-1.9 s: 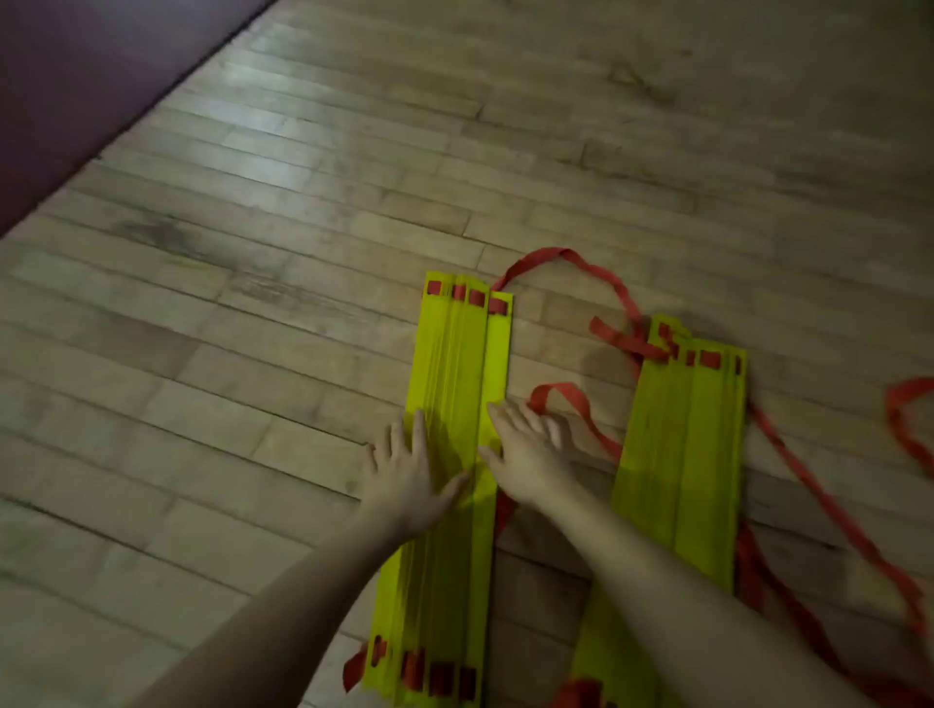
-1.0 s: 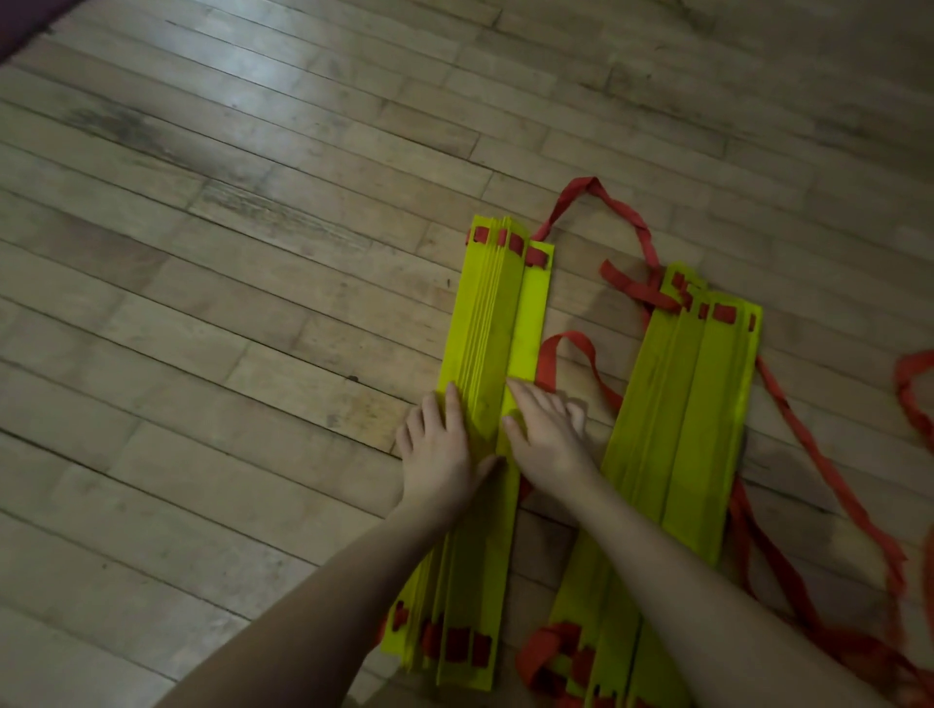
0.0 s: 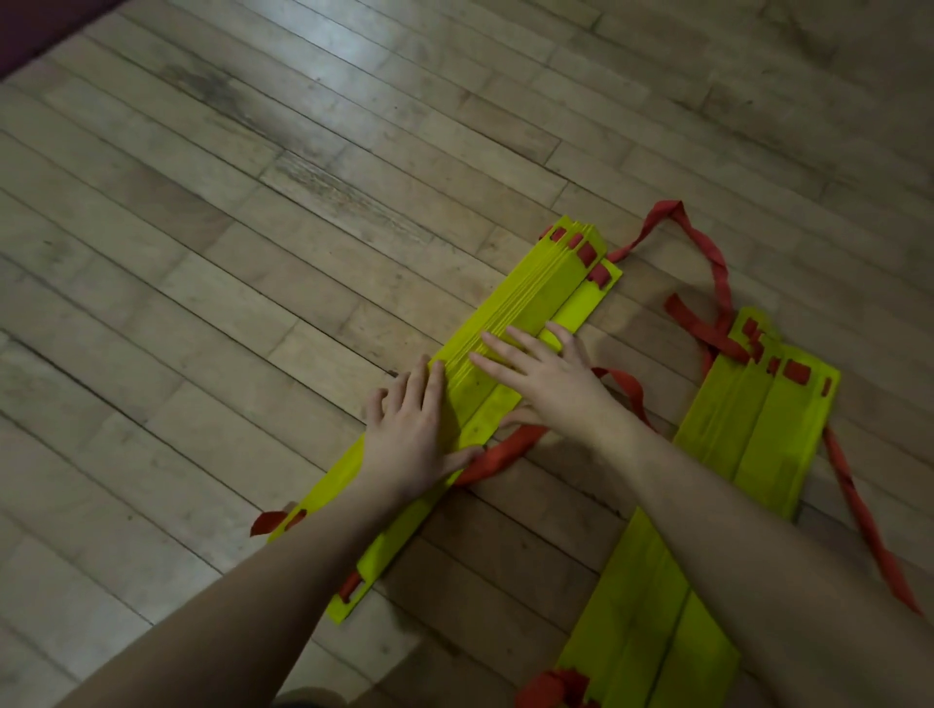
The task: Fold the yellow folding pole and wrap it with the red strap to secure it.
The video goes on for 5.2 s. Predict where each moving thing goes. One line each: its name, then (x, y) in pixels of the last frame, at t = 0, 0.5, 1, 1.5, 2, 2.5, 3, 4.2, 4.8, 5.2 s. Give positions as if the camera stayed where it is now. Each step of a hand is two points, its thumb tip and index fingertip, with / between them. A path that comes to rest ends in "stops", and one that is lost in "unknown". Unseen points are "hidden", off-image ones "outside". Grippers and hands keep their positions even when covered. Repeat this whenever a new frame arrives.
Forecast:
yellow folding slat bundle: (455, 401) (448, 393) (451, 394) (457, 403) (455, 402) (471, 375) (535, 265) outside hidden hidden
red strap: (511, 450) (511, 450) (511, 450) (511, 450) (511, 450) (511, 450) (511, 450) (511, 450) (511, 450) (474, 633)
left hand: (483, 453)/(435, 360) (446, 409)/(418, 383) (447, 443)/(420, 384) (418, 429)/(429, 382) (431, 425)/(429, 377) (456, 404)/(421, 383) (511, 351)/(457, 244) unknown
right hand: (509, 432)/(476, 355) (467, 379)/(460, 343) (473, 390)/(445, 324) (487, 409)/(481, 375) (491, 410)/(487, 361) (516, 365)/(497, 334) (636, 253)/(629, 121) outside/(690, 525) unknown

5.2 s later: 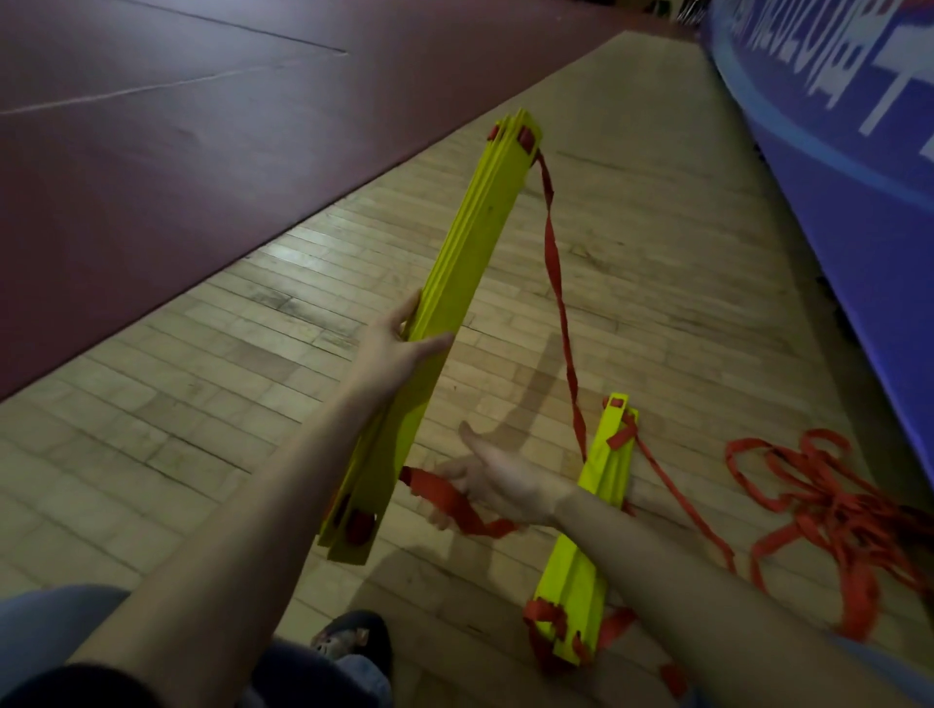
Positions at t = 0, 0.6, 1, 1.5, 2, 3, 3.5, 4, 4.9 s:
yellow folding slat bundle: (426, 345) (451, 362) (511, 350) (525, 379) (538, 361) (548, 363) (522, 382) (498, 401) (498, 375)
red strap: (460, 508) (546, 417) (585, 336) (584, 346) (571, 363) (574, 356) (596, 341) (584, 329) (572, 315)
left hand: (457, 335)/(423, 284) (477, 355)/(448, 303) (535, 353)/(507, 282) (542, 389)/(534, 323) (562, 343)/(547, 308) (569, 350)/(539, 286) (550, 353)/(529, 284) (525, 381)/(520, 301) (529, 345)/(520, 276)
right hand: (456, 422)/(419, 489) (549, 429)/(549, 418) (593, 333)/(620, 307) (595, 325)/(589, 317) (566, 357)/(565, 332) (577, 357)/(581, 309) (591, 337)/(619, 315) (573, 321)/(591, 267) (571, 293)/(570, 291)

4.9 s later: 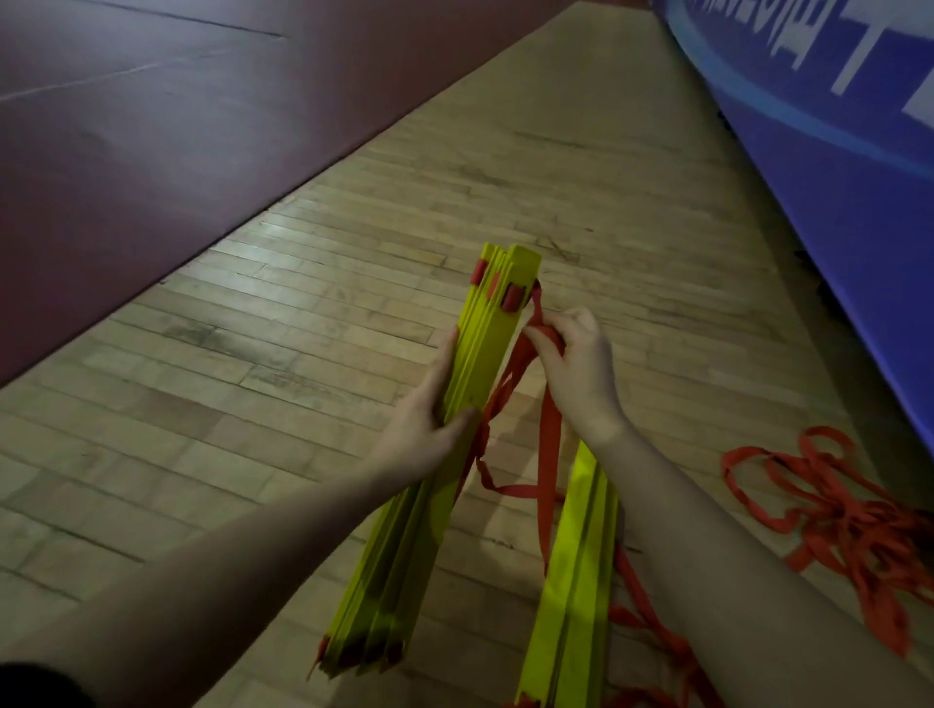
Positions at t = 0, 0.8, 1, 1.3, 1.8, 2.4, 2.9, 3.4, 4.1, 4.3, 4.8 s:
yellow folding slat bundle: (438, 453) (458, 441) (442, 446) (449, 463) (437, 467) (447, 474) (445, 495) (445, 499) (437, 505) (426, 500) (425, 503)
red strap: (537, 339) (550, 351) (542, 384) (546, 407) (543, 419) (539, 402) (545, 405) (547, 413) (540, 409) (526, 409) (524, 431)
left hand: (478, 404)/(456, 316) (504, 400)/(492, 342) (484, 412)/(483, 348) (495, 440)/(500, 378) (479, 427)/(468, 407) (486, 438)/(482, 404) (499, 425)/(506, 391) (504, 448)/(496, 417) (504, 443)/(494, 398) (489, 429)/(476, 401) (482, 436)/(470, 411)
right hand: (528, 327)/(527, 323) (541, 335)/(534, 342) (540, 363)/(533, 379) (545, 397)/(531, 403) (542, 429)/(538, 423) (536, 386)/(529, 414) (529, 399)/(529, 418) (531, 413)/(527, 425) (517, 402)/(526, 433) (514, 417)/(514, 436) (511, 429)/(492, 443)

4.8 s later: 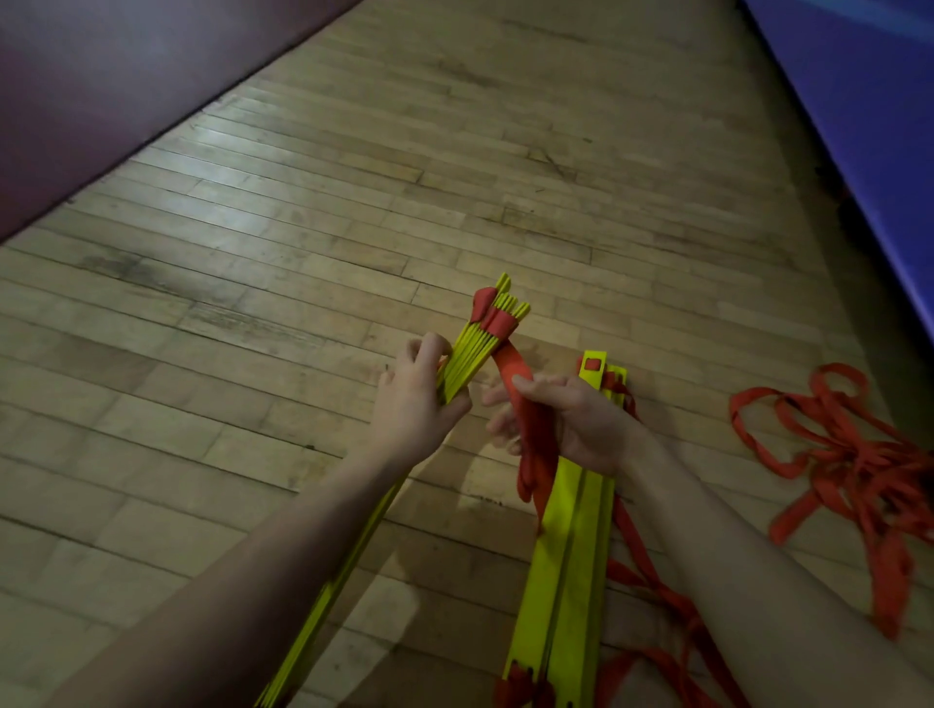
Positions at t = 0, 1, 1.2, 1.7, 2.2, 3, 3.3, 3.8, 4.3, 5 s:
yellow folding slat bundle: (397, 474) (402, 487) (397, 486) (389, 489) (382, 495) (370, 495) (374, 513) (369, 505) (369, 496) (383, 470)
red strap: (521, 385) (525, 364) (520, 367) (503, 369) (496, 387) (475, 389) (483, 397) (481, 397) (474, 391) (476, 405)
left hand: (467, 390)/(451, 359) (481, 391)/(478, 365) (479, 397)/(460, 363) (468, 402)/(458, 365) (452, 405)/(433, 390) (448, 408)/(416, 360) (442, 426)/(436, 405) (432, 422)/(422, 394) (445, 393)/(426, 361) (442, 397)/(422, 370)
right hand: (505, 383)/(480, 401) (492, 362)/(515, 394) (491, 368)/(509, 406) (486, 363)/(486, 407) (486, 396)/(475, 407) (473, 396)/(457, 414) (481, 394)/(465, 413) (486, 402)/(473, 417) (476, 392)/(471, 419) (477, 429)/(467, 439)

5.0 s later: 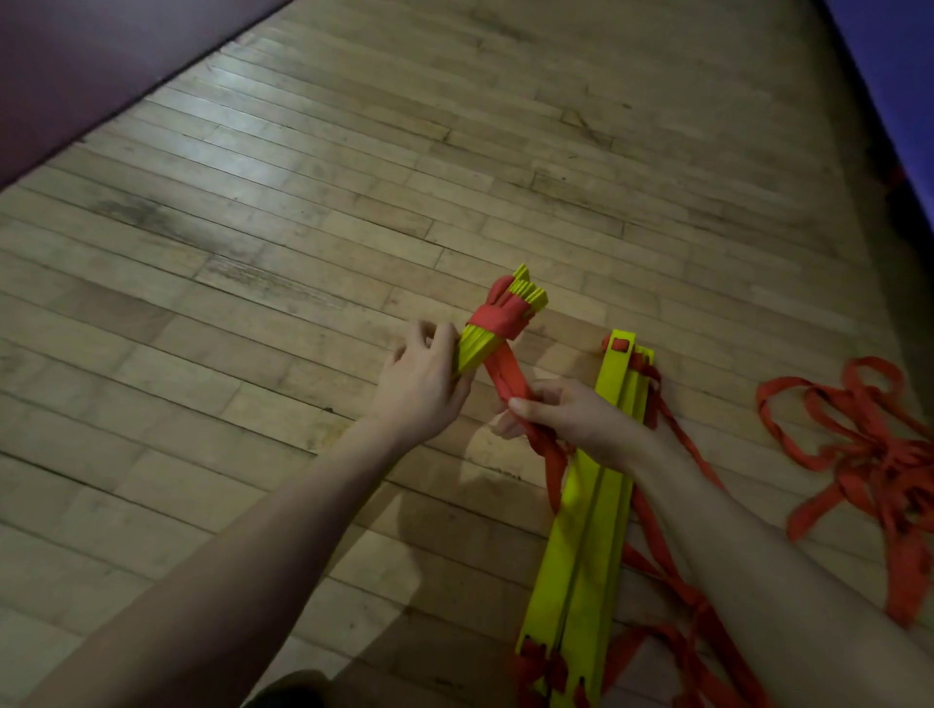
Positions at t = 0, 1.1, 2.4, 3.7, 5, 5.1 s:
yellow folding slat bundle: (409, 438) (422, 461) (422, 446) (412, 453) (419, 453) (423, 449)
red strap: (508, 377) (527, 367) (536, 354) (524, 354) (533, 361) (524, 366)
left hand: (472, 366)/(453, 337) (503, 373)/(475, 352) (504, 353)/(467, 340) (483, 345)/(461, 315) (496, 372)/(475, 355) (493, 367)/(470, 350)
right hand: (507, 402)/(496, 411) (524, 340)/(510, 379) (528, 366)/(527, 389) (538, 367)/(525, 388) (522, 378)/(517, 384) (520, 374)/(504, 382)

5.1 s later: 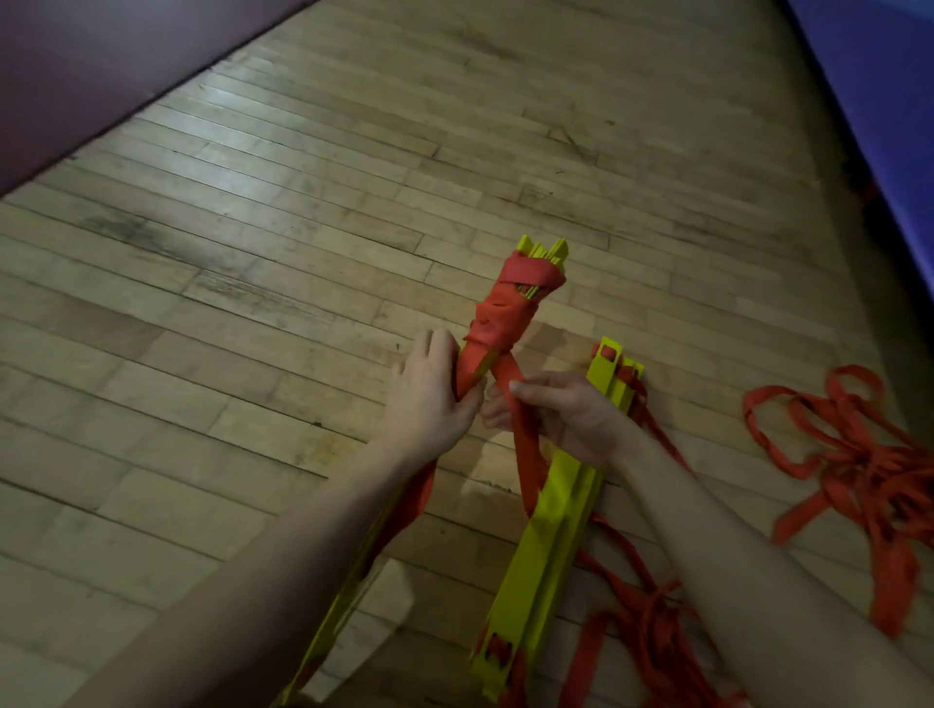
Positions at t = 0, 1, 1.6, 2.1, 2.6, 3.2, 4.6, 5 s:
yellow folding slat bundle: (412, 464) (418, 468) (406, 487) (406, 492) (396, 451) (402, 509) (402, 488) (412, 492)
red strap: (511, 380) (515, 386) (529, 394) (518, 404) (501, 402) (526, 416) (513, 386) (544, 369)
yellow folding slat bundle: (558, 511) (558, 511) (558, 511) (558, 511) (558, 511) (558, 511) (553, 528) (558, 530)
left hand: (481, 381)/(457, 364) (482, 393)/(452, 370) (479, 422)/(463, 389) (478, 422)/(458, 400) (457, 385)/(433, 364) (473, 455)/(454, 415) (467, 405)/(446, 379) (479, 407)/(471, 376)
right hand: (507, 388)/(491, 396) (510, 393)/(502, 401) (535, 409)/(524, 419) (516, 408)/(505, 422) (509, 426)/(496, 433) (530, 416)/(520, 427) (521, 389)/(510, 412) (547, 371)/(537, 395)

